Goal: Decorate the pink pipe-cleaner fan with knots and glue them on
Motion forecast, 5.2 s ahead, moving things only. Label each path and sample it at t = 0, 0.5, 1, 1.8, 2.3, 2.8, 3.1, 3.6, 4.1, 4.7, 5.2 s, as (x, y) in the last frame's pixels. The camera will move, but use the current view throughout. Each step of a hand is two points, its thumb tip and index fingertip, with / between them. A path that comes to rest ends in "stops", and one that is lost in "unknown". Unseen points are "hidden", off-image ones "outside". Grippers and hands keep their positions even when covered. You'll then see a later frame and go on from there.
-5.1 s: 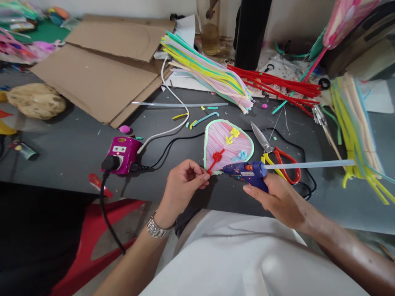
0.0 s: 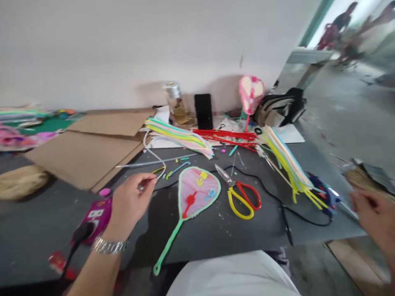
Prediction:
wooden stick: (276, 169) (276, 169) (257, 177) (206, 198) (184, 203) (186, 209) (188, 205) (190, 202) (191, 201) (191, 201) (194, 204)

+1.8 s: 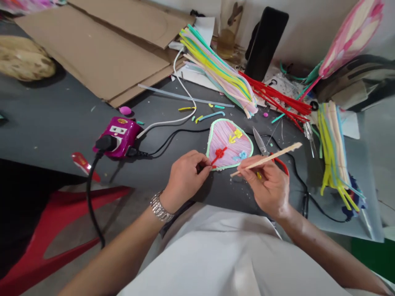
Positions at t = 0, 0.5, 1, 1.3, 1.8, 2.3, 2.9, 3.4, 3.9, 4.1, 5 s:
wooden stick: (267, 160) (220, 154) (223, 161) (226, 157) (227, 155) (231, 154) (233, 153) (235, 157) (237, 157) (238, 157) (244, 157)
left hand: (208, 167)/(209, 169) (208, 168)/(209, 169) (208, 167)/(209, 169) (208, 168)/(210, 169) (207, 167)/(209, 169) (204, 169)/(211, 169) (206, 171)/(212, 170) (206, 171)/(212, 170) (205, 169)/(210, 166) (194, 169)/(200, 167) (191, 180)/(192, 190)
right hand: (241, 171)/(240, 171) (223, 163)/(221, 164) (225, 166)/(221, 167) (226, 164)/(221, 166) (226, 163)/(222, 165) (226, 162)/(224, 163) (225, 163)/(224, 165) stops

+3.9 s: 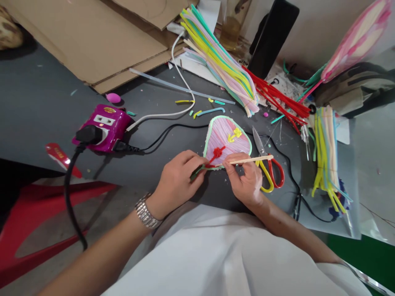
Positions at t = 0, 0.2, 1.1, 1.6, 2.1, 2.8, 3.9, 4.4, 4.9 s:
wooden stick: (244, 161) (244, 163) (244, 162) (245, 159) (247, 157) (257, 157) (247, 159) (247, 161) (253, 155)
left hand: (202, 168)/(207, 165) (191, 167)/(197, 165) (187, 180)/(188, 191) (208, 188)/(206, 191) (209, 187)/(208, 189) (209, 186)/(208, 189) (206, 187)/(206, 188) stops
right hand: (227, 163)/(225, 166) (226, 164)/(225, 167) (226, 164)/(225, 166) (227, 163)/(227, 164) (229, 160)/(230, 162) (234, 161)/(234, 161) (228, 161)/(228, 164) (229, 163)/(228, 165) (233, 160)/(231, 159)

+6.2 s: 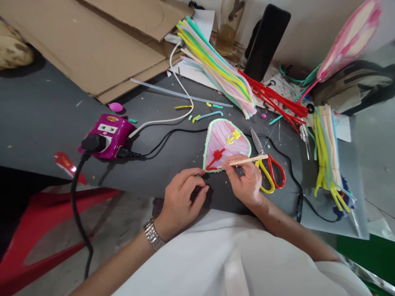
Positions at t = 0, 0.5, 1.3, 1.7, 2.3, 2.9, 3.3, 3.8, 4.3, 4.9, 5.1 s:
pink pipe-cleaner fan with green handle: (225, 146) (226, 145) (226, 146) (226, 146) (226, 146) (227, 146) (227, 147) (222, 130) (217, 110) (198, 102) (201, 109)
wooden stick: (243, 162) (239, 175) (234, 176) (248, 168) (258, 165) (247, 166) (280, 173) (296, 182) (278, 181) (274, 182) (274, 181)
left hand: (204, 186)/(204, 188) (203, 185)/(204, 188) (204, 186)/(204, 188) (204, 185)/(204, 188) (203, 185)/(204, 188) (203, 185)/(204, 185) (200, 177)/(198, 177) (204, 173)/(198, 178) (218, 164)/(207, 166) (211, 157)/(197, 165) (210, 159)/(200, 167)
right hand: (226, 165)/(226, 168) (224, 170)/(220, 172) (222, 171)/(218, 173) (230, 168)/(227, 170) (235, 166)/(235, 166) (231, 167)/(229, 168) (251, 175)/(253, 174) (267, 184)/(272, 183) (259, 184)/(261, 183) stops

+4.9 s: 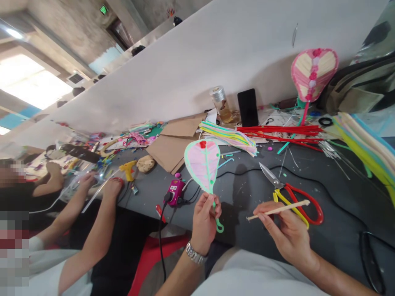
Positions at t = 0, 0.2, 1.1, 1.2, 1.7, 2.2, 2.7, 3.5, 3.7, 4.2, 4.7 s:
pink pipe-cleaner fan with green handle: (203, 164) (206, 166) (212, 167) (212, 166) (213, 166) (219, 162) (228, 167) (218, 180) (212, 186) (217, 190) (215, 189)
wooden stick: (278, 210) (277, 210) (274, 207) (274, 206) (274, 206) (277, 205) (284, 219) (268, 218) (263, 212) (253, 192) (245, 191)
left hand: (216, 195)/(213, 202) (216, 196)/(215, 203) (219, 198)/(220, 204) (219, 198)/(220, 204) (215, 196)/(222, 202) (216, 196)/(218, 200) (225, 202)/(226, 205) (221, 210)/(222, 215) (223, 212)/(222, 218) (230, 223)/(234, 219) (234, 219)/(237, 207)
right hand: (262, 216)/(260, 214) (261, 215)/(259, 213) (259, 214)/(256, 210) (259, 214)/(256, 211) (259, 213)/(257, 209) (261, 212)/(259, 208) (261, 218)/(258, 216) (248, 215)/(239, 211) (245, 211)/(236, 208) (240, 196)/(239, 199) (235, 197)/(236, 200)

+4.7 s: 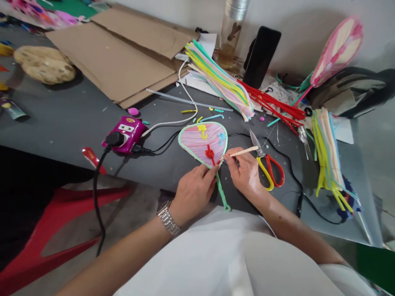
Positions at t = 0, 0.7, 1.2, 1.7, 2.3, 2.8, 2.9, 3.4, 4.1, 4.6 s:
wooden stick: (239, 153) (249, 147) (226, 148) (222, 143) (219, 151) (235, 138) (231, 143) (233, 132) (242, 141) (236, 146)
left hand: (213, 179)/(218, 168) (198, 154)/(203, 152) (199, 154)/(205, 153) (198, 156)/(206, 156) (197, 155)/(204, 154) (198, 161)/(206, 158) (199, 160)/(206, 158) (198, 160)/(206, 158) (197, 160)/(205, 158) (197, 139)/(203, 138)
right hand: (227, 157)/(224, 161) (227, 151)/(225, 156) (212, 152)/(211, 157) (211, 149)/(211, 156) (208, 153)/(208, 160) (218, 144)/(217, 151) (217, 147)/(215, 153) (216, 142)/(216, 148) (224, 146)/(222, 151) (232, 160)/(236, 159)

